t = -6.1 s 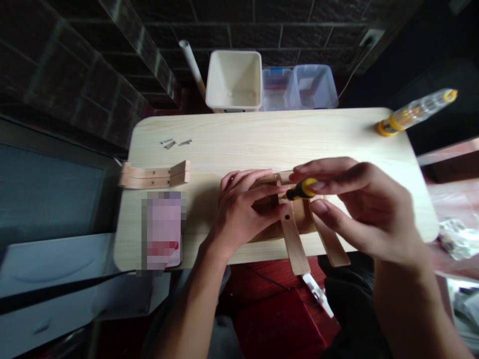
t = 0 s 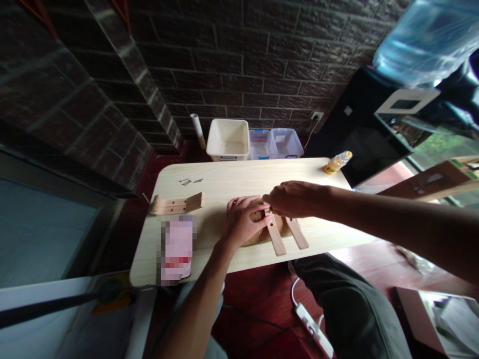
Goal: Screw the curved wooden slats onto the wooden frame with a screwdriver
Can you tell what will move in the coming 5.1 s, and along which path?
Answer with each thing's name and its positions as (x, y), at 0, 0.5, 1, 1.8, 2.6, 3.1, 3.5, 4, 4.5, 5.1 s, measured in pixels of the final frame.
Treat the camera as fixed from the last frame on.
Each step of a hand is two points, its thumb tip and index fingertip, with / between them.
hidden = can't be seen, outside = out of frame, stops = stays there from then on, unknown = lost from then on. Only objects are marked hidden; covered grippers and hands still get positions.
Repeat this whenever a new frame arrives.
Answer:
yellow and black screwdriver: hidden hidden (277, 199) (304, 191) (300, 196) (302, 199) stops
left hand: (268, 217)/(268, 210) (268, 217)/(268, 210) (268, 217)/(268, 209) (263, 214)/(262, 203) (269, 222)/(262, 202) (270, 221)/(262, 202) (271, 221)/(262, 202) (267, 225)/(263, 203) (268, 227)/(263, 204) (267, 231)/(265, 204)

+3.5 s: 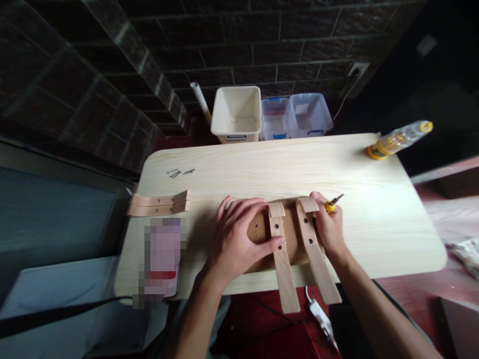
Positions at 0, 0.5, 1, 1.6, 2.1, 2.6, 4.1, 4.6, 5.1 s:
left hand: (281, 236)/(269, 207) (274, 242)/(269, 210) (276, 244)/(270, 210) (274, 251)/(272, 211) (274, 250)/(272, 210) (236, 213)/(237, 205) (280, 294)/(268, 208) (281, 294)/(269, 208) (256, 243)/(248, 208)
right hand: (311, 194)/(312, 212) (308, 196)/(305, 192) (308, 196)/(306, 190) (310, 194)/(305, 199) (312, 193)/(314, 210) (316, 191)/(308, 193) unknown

